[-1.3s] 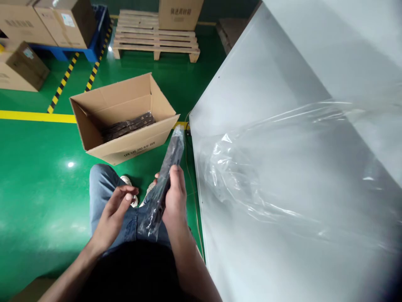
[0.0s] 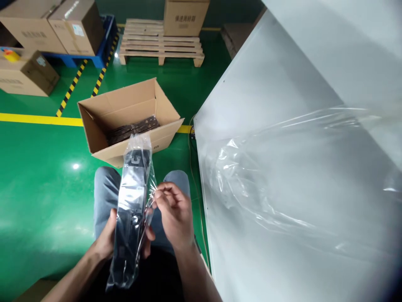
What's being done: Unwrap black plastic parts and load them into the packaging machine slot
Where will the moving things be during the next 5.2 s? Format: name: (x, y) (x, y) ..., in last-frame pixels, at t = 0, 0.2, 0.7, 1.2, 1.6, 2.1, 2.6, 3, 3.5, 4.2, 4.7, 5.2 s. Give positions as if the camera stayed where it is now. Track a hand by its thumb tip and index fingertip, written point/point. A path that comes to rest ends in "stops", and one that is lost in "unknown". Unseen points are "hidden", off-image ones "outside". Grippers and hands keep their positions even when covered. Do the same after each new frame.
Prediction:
long black plastic panel: (131, 214) (140, 205) (133, 198) (123, 192) (111, 174) (117, 183) (110, 177) (119, 189) (139, 214) stops
small clear plastic wrapper bag: (134, 210) (141, 203) (138, 196) (128, 191) (116, 175) (122, 184) (115, 179) (123, 188) (142, 212) (141, 212) (143, 215) (144, 211)
left hand: (115, 208)/(151, 218) (121, 200)/(141, 195) (136, 188)/(135, 185) (123, 178)/(125, 184) (112, 169)/(111, 177) (112, 167)/(118, 177) (108, 168)/(110, 177) (114, 174)/(120, 181) (138, 192)/(143, 198) (140, 200)/(140, 204) (142, 203)/(143, 208) (145, 209)/(139, 204)
right hand: (153, 187)/(155, 192) (152, 192)/(153, 196) (156, 185)/(157, 180) (137, 211)/(146, 218) (134, 216)/(137, 223) (137, 219)/(146, 226) (138, 213)/(138, 215) (143, 224)/(143, 206) (162, 182)/(155, 186) (165, 179)/(162, 175) (171, 181)/(168, 183) (168, 178)/(166, 181)

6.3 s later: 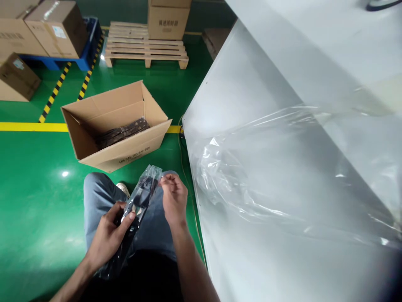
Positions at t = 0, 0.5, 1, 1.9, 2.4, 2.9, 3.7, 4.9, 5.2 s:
long black plastic panel: (131, 222) (124, 228) (131, 207) (127, 216) (123, 227) (129, 221) hidden (102, 214) (119, 233)
small clear plastic wrapper bag: (133, 218) (130, 226) (134, 205) (140, 218) (138, 228) (144, 221) (136, 230) (120, 205) (134, 224)
left hand: (134, 210)/(134, 214) (125, 201)/(131, 206) (131, 191)/(133, 187) (133, 197)/(138, 198) (118, 201)/(136, 209) (132, 197)/(138, 199) unknown
right hand: (162, 176)/(163, 180) (167, 172)/(166, 173) (141, 194)/(139, 196) (162, 174)/(158, 177) (171, 173)/(162, 182) (162, 181)/(161, 173) (166, 170)/(157, 177) (154, 206)/(154, 185) (152, 170)/(149, 171)

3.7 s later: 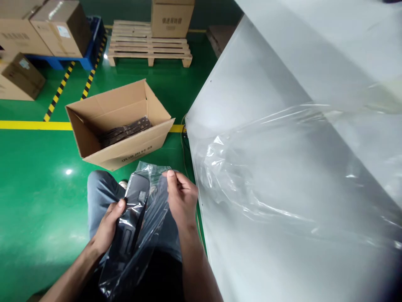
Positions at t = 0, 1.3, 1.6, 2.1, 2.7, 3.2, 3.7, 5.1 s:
long black plastic panel: hidden (106, 212) (122, 231) (120, 235) (137, 216) (138, 218) (138, 219) (132, 224)
small clear plastic wrapper bag: (139, 228) (123, 203) (137, 222) (137, 228) (153, 218) (150, 221) (147, 223) (143, 225)
right hand: (170, 169)/(160, 176) (157, 205)/(157, 184) (156, 169)/(153, 170) (167, 169)/(158, 179) (181, 170)/(167, 182) (172, 172)/(163, 185) (172, 175)/(161, 188) (161, 176)/(152, 188)

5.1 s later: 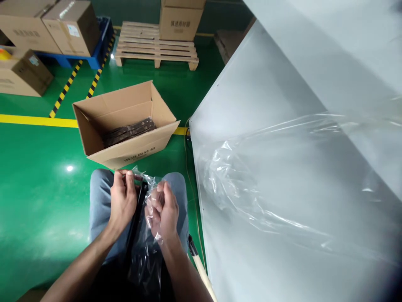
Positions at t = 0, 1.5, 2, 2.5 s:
long black plastic panel: (135, 225) (154, 186) (150, 190) (132, 176)
small clear plastic wrapper bag: (146, 226) (156, 204) (152, 202) (139, 185)
left hand: (129, 170)/(130, 176) (121, 193)/(121, 194) (98, 189)/(116, 182) (111, 185)/(111, 181)
right hand: (166, 178)/(156, 190) (180, 162)/(186, 178) (180, 164)/(188, 183) (183, 159)/(180, 161)

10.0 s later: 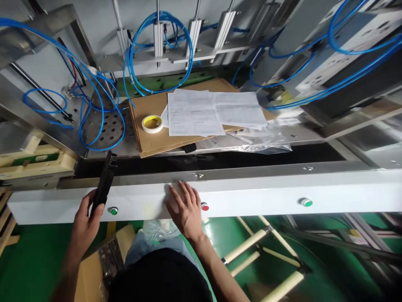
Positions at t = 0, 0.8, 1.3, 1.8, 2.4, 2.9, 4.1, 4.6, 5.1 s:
long black plastic panel: (102, 186) (122, 176) (159, 175) (165, 180) (166, 177) (167, 179) (169, 187) (165, 187) (165, 188)
left hand: (101, 200)/(98, 191) (115, 187)/(117, 179) (146, 182)/(150, 177) (151, 185)/(153, 177) (148, 182)/(151, 176) (152, 187)/(150, 171) (153, 193)/(154, 172) (136, 200)/(138, 199) (134, 195)/(134, 197)
right hand: (169, 199)/(169, 185) (134, 196)/(133, 191) (135, 196)/(135, 195) (133, 204)/(132, 201) (124, 225)/(123, 220) (154, 207)/(161, 192) (165, 209)/(161, 201) (166, 204)/(160, 198) (194, 203)/(188, 196)

